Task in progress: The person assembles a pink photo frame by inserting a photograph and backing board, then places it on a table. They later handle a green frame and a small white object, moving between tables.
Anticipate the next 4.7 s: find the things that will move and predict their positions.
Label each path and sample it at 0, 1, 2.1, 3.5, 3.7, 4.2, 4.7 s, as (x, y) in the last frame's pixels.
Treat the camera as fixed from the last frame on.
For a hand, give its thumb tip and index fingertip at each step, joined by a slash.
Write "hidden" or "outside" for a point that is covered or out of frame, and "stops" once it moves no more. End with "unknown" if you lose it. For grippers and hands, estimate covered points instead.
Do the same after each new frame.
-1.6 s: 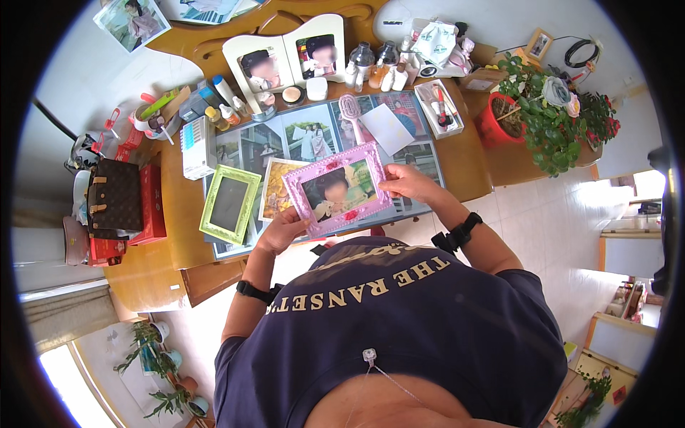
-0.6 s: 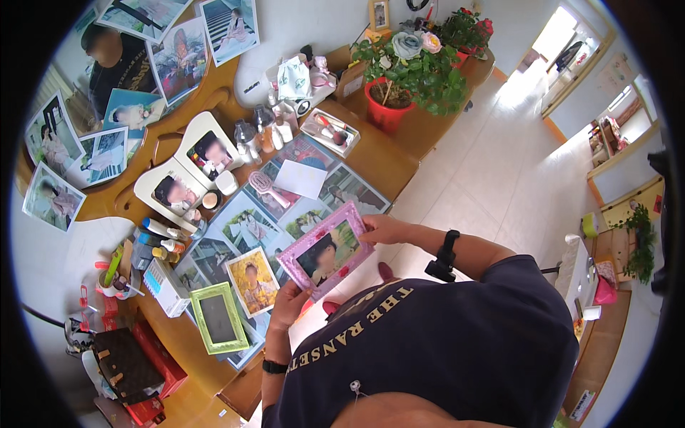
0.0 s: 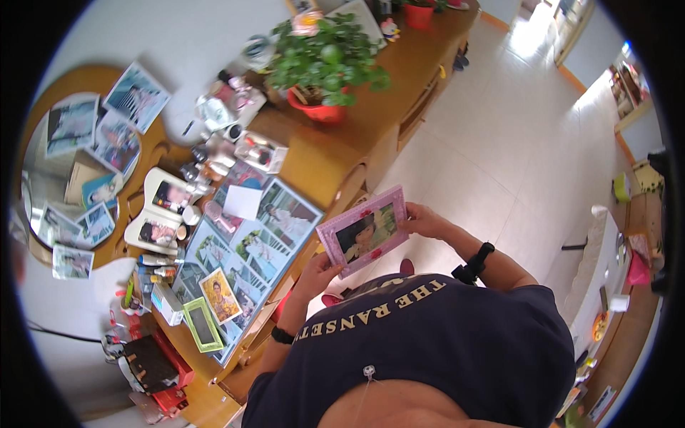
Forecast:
pink photo frame: (365, 231) (441, 129) (391, 49) (359, 8) (366, 4) outside outside
left hand: (341, 268)/(344, 258) (418, 149)/(418, 146) (408, 164)/(399, 165) (387, 178)/(379, 180) (347, 177)/(338, 180) (280, 154)/(253, 180) (280, 151)/(250, 172)
right hand: (399, 224)/(394, 216) (465, 128)/(461, 124) (412, 45)/(408, 45) (387, 16)/(384, 15) (391, 15)/(388, 14) (401, 10)/(397, 8) (409, 13)/(403, 10)

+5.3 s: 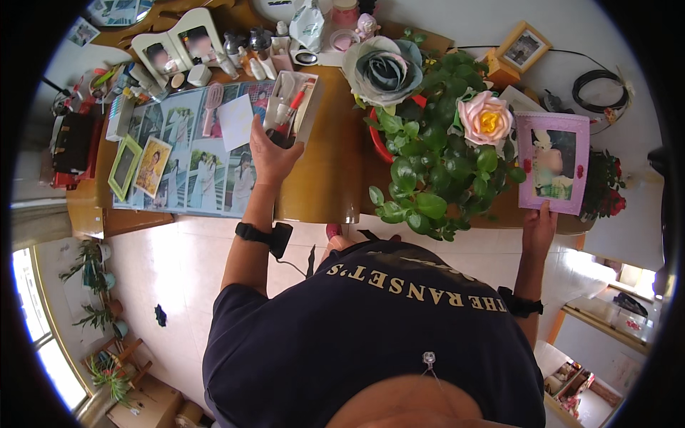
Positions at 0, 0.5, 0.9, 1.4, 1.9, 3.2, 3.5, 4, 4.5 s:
pink photo frame: (553, 164) (546, 150) (545, 153) (550, 152) (556, 153) stops
white Redmi phone box with pens: (290, 108) (272, 101) (276, 110) (279, 160) (269, 164) stops
small black cosmetic item: (278, 137) (236, 142) (238, 152) (268, 187) (265, 188) (234, 182) (252, 185) (267, 194) (265, 191)
left hand: (298, 143)/(257, 115) (269, 147)/(212, 107) (269, 162)/(211, 114) (284, 192)/(244, 170) (280, 190)/(241, 174) (240, 187)/(233, 186) (256, 190)/(249, 189) (271, 199)/(262, 193) (286, 199)/(242, 190)
right hand: (547, 201)/(548, 192) (544, 187)/(545, 179) (543, 188)/(544, 179) (548, 191)/(549, 182) stops

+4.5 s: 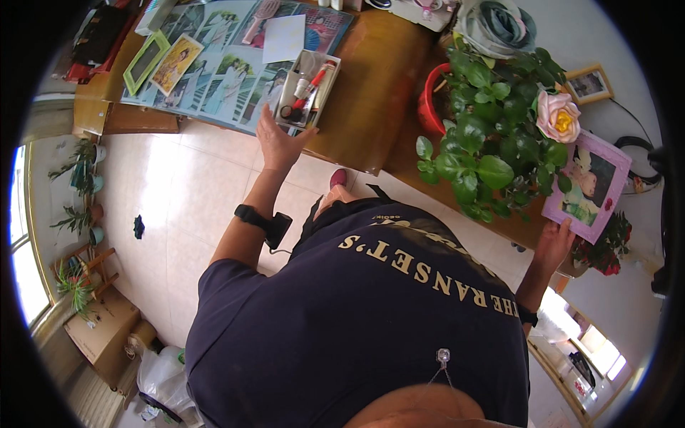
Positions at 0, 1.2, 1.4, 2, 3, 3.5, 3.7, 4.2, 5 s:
pink photo frame: (588, 185) (577, 172) (575, 171) (567, 169) (452, 170) (473, 159) (478, 152) (473, 146) (495, 157)
white Redmi phone box with pens: (308, 90) (235, 24) outside hidden (617, 145) (589, 121) (590, 116) (588, 110) (608, 76)
small black cosmetic item: (290, 112) (185, 63) (155, 28) hidden (651, 227) (621, 205) (622, 199) (620, 187) (638, 216)
yellow bottle: hidden hidden hidden hidden (553, 97) (553, 97) (553, 97) (553, 97) (541, 73)
left hand: (309, 128)/(265, 105) (217, 79)/(187, 49) (183, 44)/(162, 9) unknown
right hand: (568, 220)/(574, 211) (564, 216)/(569, 210) (564, 214)/(568, 208) (560, 212)/(565, 204) (488, 191)/(490, 184) (495, 183)/(496, 181) (497, 178)/(497, 176) (492, 172)/(498, 168) (551, 77)/(551, 73)

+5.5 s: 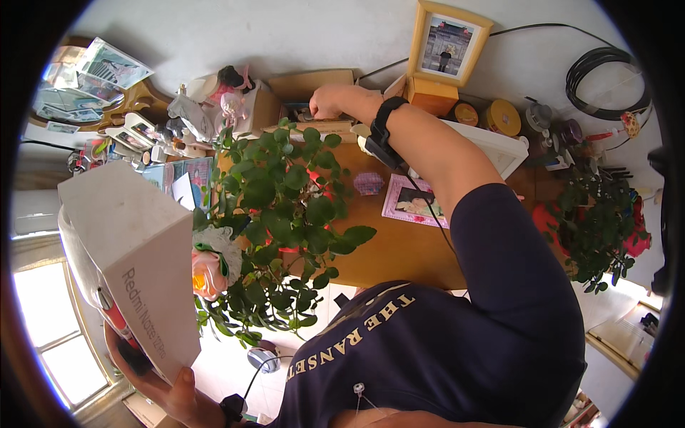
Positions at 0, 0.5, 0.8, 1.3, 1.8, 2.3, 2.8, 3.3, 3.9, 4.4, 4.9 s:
white Redmi phone box with pens: (134, 267) (141, 259) (143, 257) (145, 246) (147, 233) (143, 226) (147, 228) (155, 223) (197, 217) (236, 223) (215, 253)
small black cosmetic item: (134, 356) (138, 345) (139, 342) (136, 334) (134, 326) (125, 327) (127, 329) (122, 319) (148, 312) (180, 277) (169, 258)
yellow bottle: (339, 116) (339, 114) (339, 112) (338, 105) (333, 83) (375, 155) (377, 145) (372, 219) (371, 239) (370, 253) (370, 253)
left hand: (179, 367)/(111, 320) (179, 357)/(117, 308) (182, 354)/(120, 302) (182, 344)/(117, 294) (182, 341)/(115, 286) (193, 338)/(122, 274) (201, 342)/(145, 274) (200, 330)/(146, 264) (212, 335)/(129, 269) (235, 311)/(153, 235) (221, 289)/(138, 205)
right hand: (318, 118)/(315, 114) (336, 104)/(338, 105) (334, 96)/(335, 97) (335, 84)/(333, 84) (344, 61)/(335, 57) (385, 131)/(390, 129) (382, 122)/(385, 118) (381, 206)/(374, 203) (358, 259)/(359, 252) (369, 274)/(276, 247) (291, 197)/(160, 161)

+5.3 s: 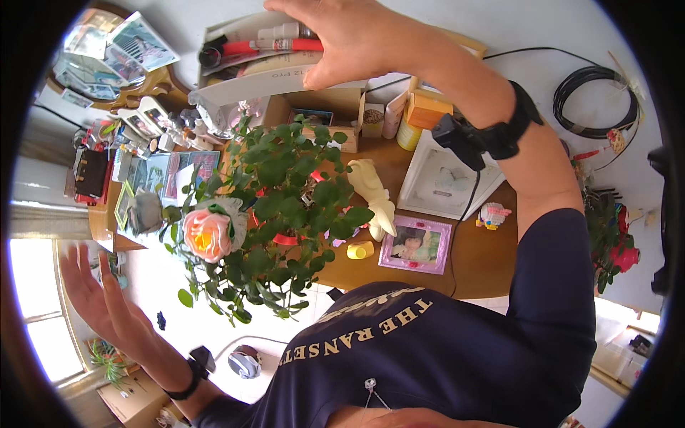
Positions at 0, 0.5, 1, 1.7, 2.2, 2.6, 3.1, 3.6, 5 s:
white Redmi phone box with pens: (280, 56) (309, 97) (319, 111) (320, 113) stops
small black cosmetic item: (212, 52) (284, 92) (295, 109) stops
cream rabbit figurine: (372, 196) (372, 196) (372, 196) (372, 196) (372, 196) (372, 196) (372, 196) (372, 196) (368, 166)
left hand: (103, 275)/(67, 254) (187, 309)/(170, 302) (224, 301)/(219, 294) (229, 303)/(221, 294) (234, 300)/(224, 291) (237, 295)/(226, 285) (254, 291)/(245, 281) (306, 300)/(303, 286) (313, 299)/(309, 288)
right hand: (325, 67)/(296, 5) (330, 109)/(317, 78) (333, 124)/(320, 94) (339, 127)/(323, 100) (334, 125)/(335, 107) (346, 110)/(344, 108) (347, 103)/(348, 94) (394, 214)/(392, 200) (382, 165)/(376, 162)

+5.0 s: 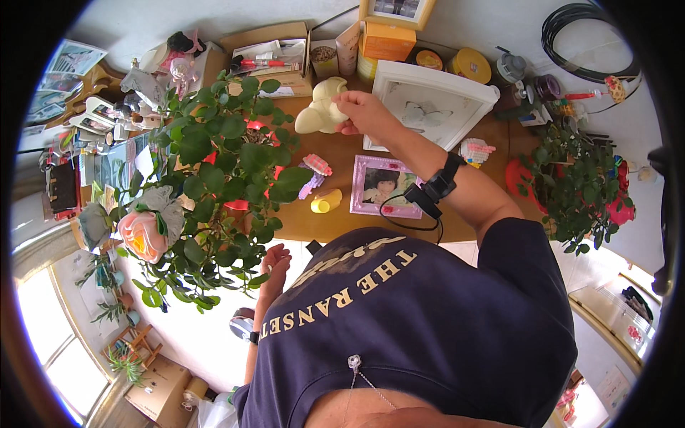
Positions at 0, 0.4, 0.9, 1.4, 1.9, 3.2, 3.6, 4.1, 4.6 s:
cream rabbit figurine: (323, 108) (321, 97) (331, 85) stops
purple and pink block figurine: (314, 175) (314, 175) (314, 175) (314, 175) (311, 181) (320, 166) (317, 161) (322, 139) (319, 136)
right hand: (336, 105)/(331, 103) (336, 85)/(335, 78) (341, 79)/(352, 60) (332, 166)/(321, 142) (316, 174)/(307, 162) (337, 170)/(308, 164) (316, 164)/(311, 149) (309, 128)/(312, 137) (330, 151)/(323, 124)

